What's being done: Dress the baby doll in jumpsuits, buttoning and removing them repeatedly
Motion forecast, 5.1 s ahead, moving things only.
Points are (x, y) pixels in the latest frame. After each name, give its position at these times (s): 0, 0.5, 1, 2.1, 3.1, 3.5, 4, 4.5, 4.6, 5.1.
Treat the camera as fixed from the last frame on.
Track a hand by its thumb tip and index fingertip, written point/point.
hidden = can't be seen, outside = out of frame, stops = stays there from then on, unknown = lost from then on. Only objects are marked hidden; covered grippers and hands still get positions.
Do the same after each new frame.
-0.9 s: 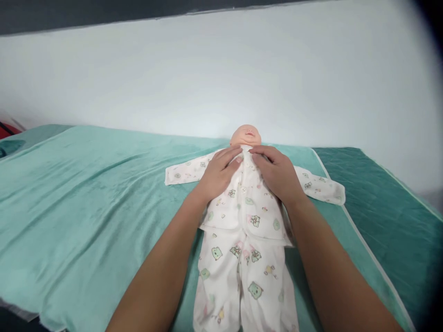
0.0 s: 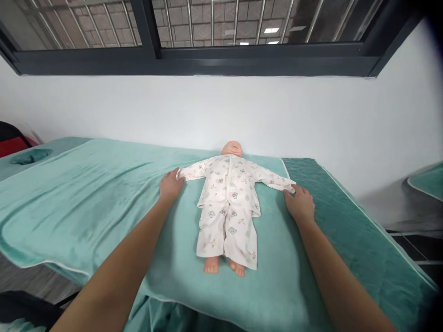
left hand: (183, 178)/(178, 169) (180, 177)/(182, 171) (171, 171)/(176, 165) (170, 176)/(173, 170) (174, 175)/(179, 174) (175, 175)/(179, 174) (175, 174)/(179, 173) (175, 174)/(179, 174) (175, 174)/(179, 173) (178, 182)/(184, 174)
right hand: (287, 190)/(291, 185) (288, 189)/(288, 184) (293, 190)/(290, 185) (263, 239)/(261, 228) (220, 268)/(213, 258) (236, 268)/(231, 244) (243, 272)/(231, 263) (249, 272)/(245, 267) (250, 277)/(247, 270) (268, 274)/(265, 265)

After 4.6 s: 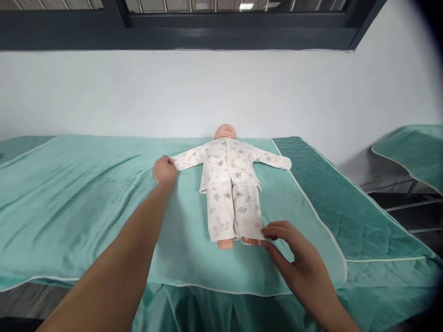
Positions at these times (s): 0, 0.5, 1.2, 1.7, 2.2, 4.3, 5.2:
crumpled white jumpsuit with teal print: hidden hidden hidden hidden outside hidden (318, 207)
left hand: (168, 164)/(172, 163) (173, 171)/(178, 163) (203, 194)/(205, 194) (203, 197)/(204, 198) (175, 229)/(178, 229) outside unknown
right hand: (267, 242)/(263, 237) (280, 238)/(275, 231) (258, 191)/(253, 186) (263, 194)/(260, 192) (268, 204)/(269, 194) unknown

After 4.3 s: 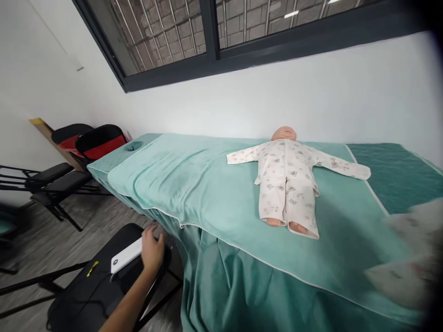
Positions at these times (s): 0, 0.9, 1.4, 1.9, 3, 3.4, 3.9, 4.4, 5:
crumpled white jumpsuit with teal print: hidden (412, 232) (412, 233) (435, 241) stops
white power bank: (129, 255) (150, 232) (150, 232) hidden hidden hidden hidden hidden hidden

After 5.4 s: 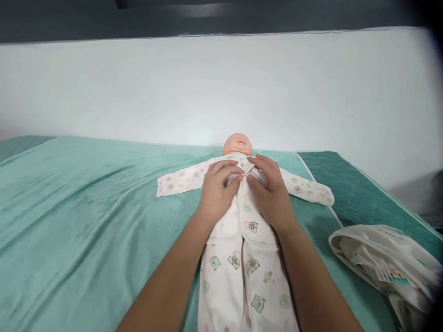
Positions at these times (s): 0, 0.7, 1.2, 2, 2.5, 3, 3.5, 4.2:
left hand: (239, 177)/(246, 175) (235, 173)/(241, 176) (243, 198)/(244, 199) (236, 198)/(239, 201) (241, 198)/(244, 200) (245, 202)/(243, 201) (202, 163)/(200, 163) (193, 169)/(195, 170)
right hand: (253, 178)/(247, 161) (254, 176)/(249, 173) (262, 172)/(259, 170) (244, 192)/(241, 202) (243, 192)/(241, 200) (253, 181)/(255, 189) (278, 168)/(279, 163) (303, 180)/(300, 165)

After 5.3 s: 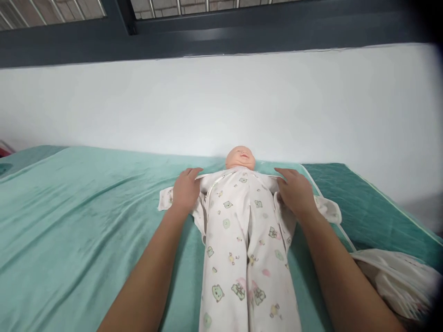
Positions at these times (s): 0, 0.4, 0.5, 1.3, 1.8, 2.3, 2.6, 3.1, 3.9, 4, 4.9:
baby doll: (243, 199) (243, 199) (243, 199) (242, 202) (250, 202) (260, 203) (251, 203) (240, 198) (241, 199) (241, 199) (230, 198)
white printed baby shirt: (244, 201) (244, 203) (242, 203) (201, 219) (202, 216) (210, 216) (205, 220) (197, 212) (287, 220) stops
left hand: (196, 181)/(204, 171) (206, 189)/(216, 176) (203, 190)/(213, 177) (196, 185)/(196, 183) (187, 186)/(190, 182) (181, 190)/(187, 176) (203, 189)/(206, 175) (193, 185)/(193, 175) (279, 193)/(281, 190) (280, 194)/(280, 192) (266, 182)/(268, 178)
right hand: (282, 179)/(273, 169) (273, 192)/(261, 176) (274, 193)/(264, 178) (202, 189)/(202, 188) (207, 187)/(205, 181) (220, 175)/(219, 171) (205, 184)/(208, 178) (269, 184)/(271, 176) (288, 186)/(286, 185) (288, 186)/(286, 185) (298, 186)/(295, 185)

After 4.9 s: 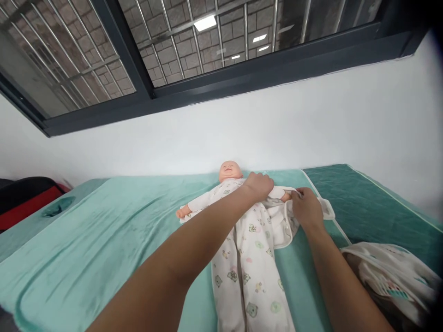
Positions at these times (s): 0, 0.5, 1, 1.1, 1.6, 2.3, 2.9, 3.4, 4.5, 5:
white printed baby pants: (246, 261) (246, 261) (246, 261) (246, 261) (230, 251) (229, 260) (235, 286) (241, 302) (240, 279) (242, 290)
left hand: (265, 191)/(267, 187) (261, 194)/(261, 187) (259, 201)/(260, 200) (242, 196)/(244, 195) (213, 196)/(216, 197) (229, 205)/(221, 208) (224, 209)/(219, 210) (217, 221)/(212, 219) (220, 213)/(220, 212) (219, 251)/(218, 255)
right hand: (295, 192)/(294, 190) (301, 195)/(298, 186) (266, 193)/(261, 186) (252, 195)/(249, 190) (240, 199)/(242, 189) (233, 212)/(238, 197) (267, 206)/(264, 217) (261, 223)/(274, 238) (254, 232)/(258, 218) (264, 230)/(266, 232)

